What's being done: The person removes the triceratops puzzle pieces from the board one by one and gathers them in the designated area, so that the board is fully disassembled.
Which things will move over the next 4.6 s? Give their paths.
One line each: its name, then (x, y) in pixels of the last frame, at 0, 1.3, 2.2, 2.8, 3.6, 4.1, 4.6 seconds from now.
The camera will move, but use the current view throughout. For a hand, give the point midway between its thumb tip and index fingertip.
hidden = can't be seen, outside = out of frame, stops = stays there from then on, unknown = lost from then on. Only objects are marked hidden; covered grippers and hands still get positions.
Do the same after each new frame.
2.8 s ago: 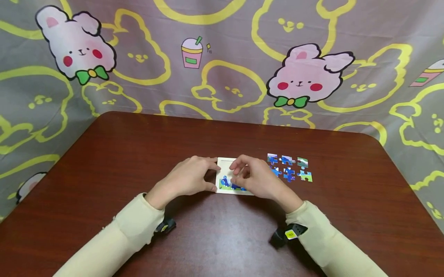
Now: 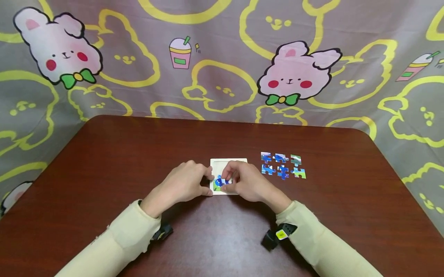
puzzle piece with blue dinosaur head and grass: (219, 184) (224, 181) (265, 185) (268, 186) (268, 185) (267, 186) hidden
right hand: (222, 185) (227, 180) (268, 184) (271, 186) (271, 185) (263, 182) (237, 182)

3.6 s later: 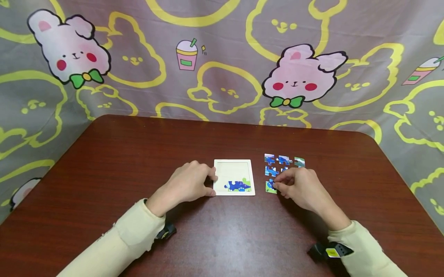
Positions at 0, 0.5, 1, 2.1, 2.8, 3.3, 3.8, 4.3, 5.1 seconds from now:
puzzle piece with blue dinosaur body and legs: (235, 185) (235, 185) (235, 185) (234, 186) (234, 186) (234, 185) (234, 186) (234, 184) (251, 170)
left hand: (216, 188) (216, 188) (223, 191) (223, 192) (222, 191) (222, 191) (221, 191) (221, 191) (229, 189)
right hand: (274, 187) (266, 183) (240, 183) (235, 188) (236, 187) (236, 187) (236, 188) (237, 187) (253, 172)

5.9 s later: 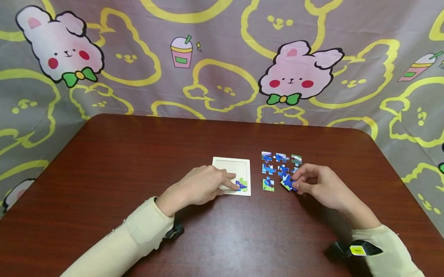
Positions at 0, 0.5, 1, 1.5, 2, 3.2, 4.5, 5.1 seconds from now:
puzzle piece with blue dinosaur tail and green bush: (242, 185) (242, 185) (242, 185) (242, 185) (242, 185) (243, 182) (260, 179) (290, 182)
right hand: (293, 184) (290, 187) (290, 187) (278, 181) (249, 180) (241, 186) (260, 181) (290, 183)

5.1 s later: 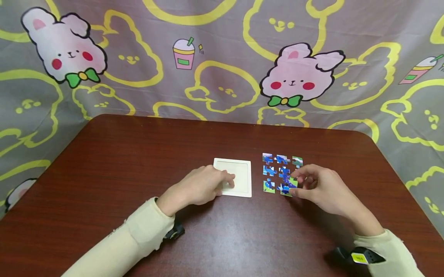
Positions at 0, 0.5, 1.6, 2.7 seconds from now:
puzzle piece with blue dinosaur tail and green bush: (291, 183) (304, 188) stops
right hand: (291, 185) (303, 189) stops

